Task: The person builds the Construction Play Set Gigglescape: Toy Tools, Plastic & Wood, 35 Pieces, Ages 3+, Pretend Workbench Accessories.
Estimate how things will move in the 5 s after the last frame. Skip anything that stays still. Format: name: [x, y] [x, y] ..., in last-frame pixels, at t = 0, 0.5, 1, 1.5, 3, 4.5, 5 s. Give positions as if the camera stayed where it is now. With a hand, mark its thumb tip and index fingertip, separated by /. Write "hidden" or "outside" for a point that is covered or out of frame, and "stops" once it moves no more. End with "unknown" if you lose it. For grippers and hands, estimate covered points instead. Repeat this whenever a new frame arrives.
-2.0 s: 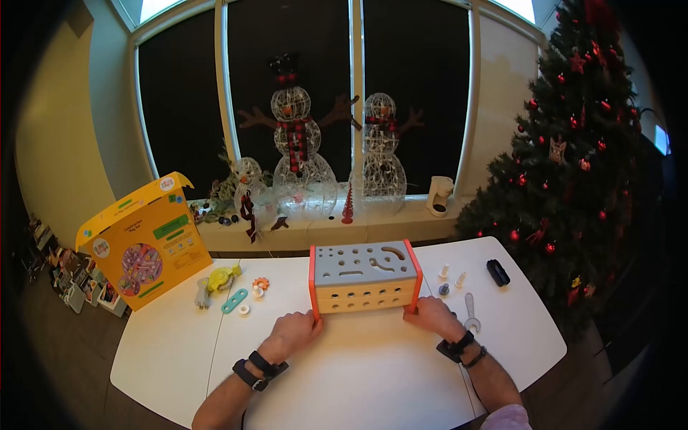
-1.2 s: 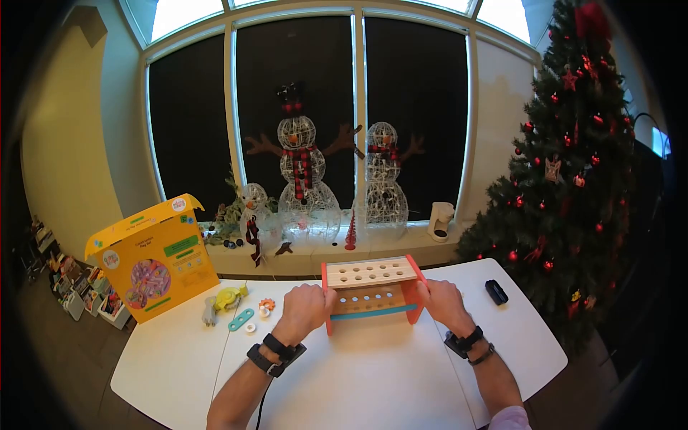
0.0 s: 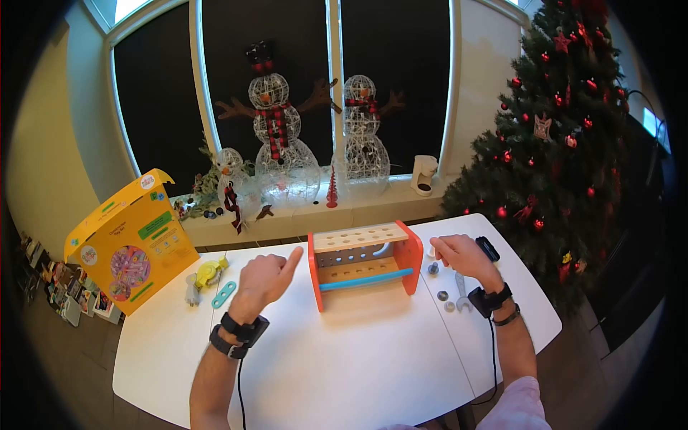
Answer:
gray toy wrench: [461, 292] [461, 292] [465, 310] [396, 319] [331, 349] [330, 295] [325, 294]
white toy nut: [232, 303] [232, 303] [231, 302] [256, 309] [319, 324] [327, 273] hidden
white toy bolt: [245, 284] [245, 284] [245, 284] [245, 284] [245, 284] [290, 275] [304, 270]
left hand: [299, 250]/[283, 277] [204, 283]/[198, 303] [234, 301]/[228, 294] [251, 305]/[251, 305] [294, 300]/[300, 313] [294, 276]/[289, 271] [311, 271]/[310, 264]
right hand: [433, 238]/[438, 255] [476, 289]/[463, 286] [479, 304]/[474, 296] [422, 313]/[417, 302] [350, 353]/[337, 352] [333, 294]/[327, 288] [328, 295]/[324, 289]

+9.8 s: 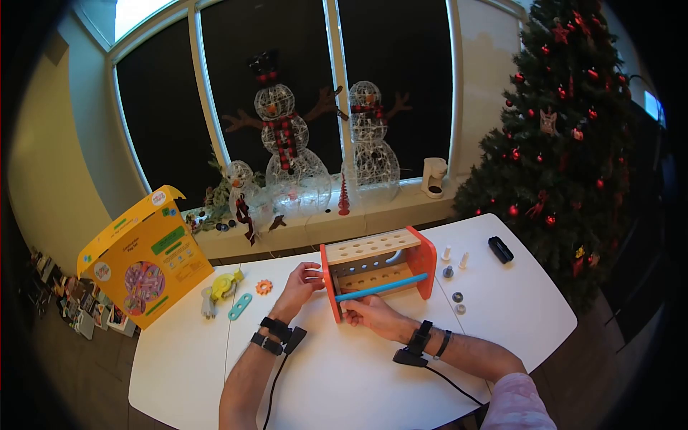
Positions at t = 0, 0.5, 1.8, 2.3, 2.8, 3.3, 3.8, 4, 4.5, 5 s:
gray toy wrench: [341, 302] [341, 302] [356, 320] [375, 336] [383, 327] [406, 318] [396, 320] [384, 331] [370, 326] [348, 324]
left hand: [322, 278]/[320, 264] [323, 279]/[323, 273] [316, 280]/[313, 268] [330, 273]/[330, 251] [331, 282]/[331, 267] [319, 282]/[321, 269] [351, 316]/[350, 298] [381, 342]/[384, 327] [372, 333]/[371, 329] [351, 335]/[351, 324]
right hand: [343, 300]/[341, 306] [343, 301]/[341, 307] [365, 321]/[354, 312] [391, 348]/[379, 348] [396, 348]/[386, 346] [407, 345]/[397, 338] [396, 344]/[386, 341] [386, 349]/[375, 351] [405, 331]/[399, 327] [454, 285]/[452, 278]

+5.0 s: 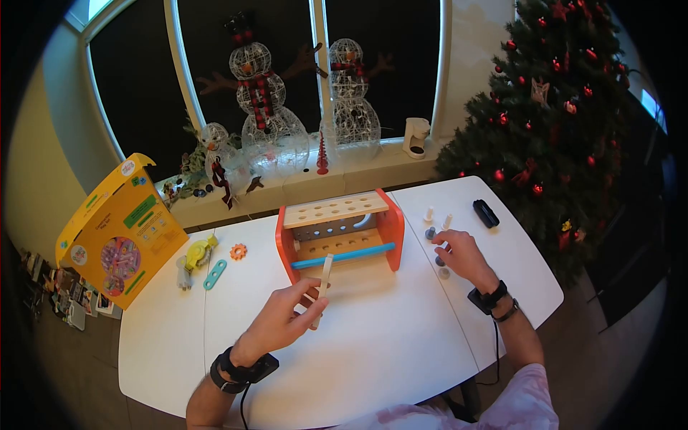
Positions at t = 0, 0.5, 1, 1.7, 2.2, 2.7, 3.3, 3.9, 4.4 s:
gray toy wrench: [323, 290] [328, 291] [340, 307] [348, 321] [350, 321] [347, 314] [345, 307] [355, 260] [356, 241]
dark gray toy nut: [440, 261] [440, 255] [403, 263] [359, 291] [362, 289] [355, 281] [350, 274] [351, 234] hidden
dark gray toy bolt: [430, 233] [430, 233] [430, 233] [430, 233] [430, 233] [430, 233] [433, 230] [390, 188] [348, 193]
left hand: [325, 302]/[326, 291] [326, 306]/[328, 288] [335, 312]/[353, 300] [342, 331]/[363, 314] [344, 332]/[366, 317] [342, 325]/[362, 309] [342, 316]/[360, 303] [351, 259]/[364, 254] [351, 231]/[361, 234]
right hand: [437, 248]/[435, 241] [437, 259]/[436, 252] [407, 268]/[406, 255] [370, 302]/[370, 292] [390, 276]/[394, 257] [428, 230]/[427, 214] [428, 232]/[424, 222] [390, 192]/[388, 179] [351, 187]/[351, 178]

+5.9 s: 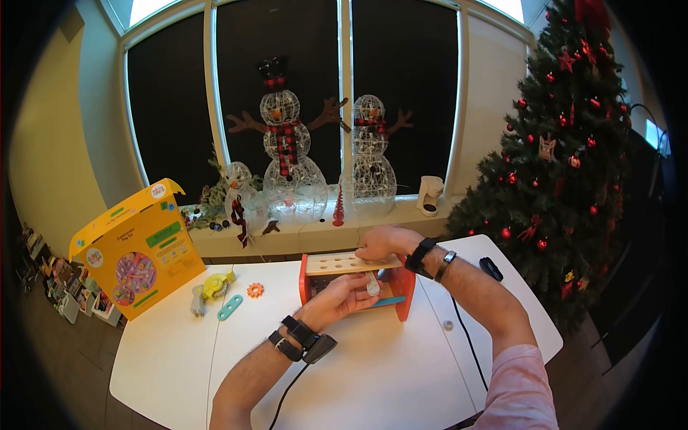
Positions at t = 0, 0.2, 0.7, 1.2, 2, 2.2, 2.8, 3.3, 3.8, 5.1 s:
wooden toy workbench with red sides: [356, 282] [356, 282] [356, 282] [356, 282] [356, 282] [356, 282] [356, 282] [356, 282] [356, 282] [358, 308]
gray toy wrench: [372, 284] [372, 284] [370, 284] [369, 285] [368, 292] [363, 307] [396, 310] [444, 292] [453, 307] [453, 307]
dark gray toy bolt: hidden hidden hidden hidden hidden [365, 256] [365, 256] [365, 256] [365, 256] [378, 297]
left hand: [365, 274]/[375, 276] [366, 274]/[376, 277] [366, 274]/[375, 277] [367, 274]/[376, 278] [368, 288]/[378, 287] [368, 307]/[379, 304] [387, 322]/[399, 313] [343, 307]/[349, 301] [314, 267]/[311, 259] [309, 336]/[299, 297]
right hand: [357, 251]/[370, 251] [356, 249]/[370, 248] [356, 249]/[369, 247] [356, 252]/[369, 251] [356, 253]/[370, 251] [365, 274]/[381, 266] [412, 311]/[401, 292] [444, 294]/[449, 289] [427, 267]/[430, 272] [411, 313]/[411, 288]

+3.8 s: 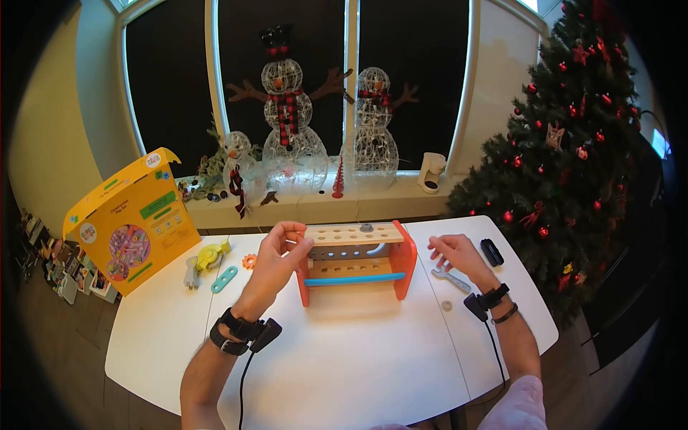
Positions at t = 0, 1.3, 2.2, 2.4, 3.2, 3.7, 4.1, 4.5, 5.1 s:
wooden toy workbench with red sides: [355, 259] [356, 283] [348, 270] stops
dark gray toy bolt: [365, 228] [377, 272] [368, 288] stops
left hand: [311, 238]/[308, 229] [303, 311]/[295, 269] [296, 296]/[292, 279] [273, 280]/[266, 260] [224, 259]/[219, 248] [223, 261]/[219, 250] [217, 262]/[214, 253] [209, 259]/[208, 251] [205, 257]/[203, 249]
right hand: [429, 244]/[431, 249] [411, 291]/[412, 265] [402, 290]/[402, 267] [404, 289]/[404, 270] [405, 287]/[405, 271] [416, 281]/[413, 269] [438, 270]/[438, 262] [457, 255]/[460, 245] [454, 254]/[456, 249]

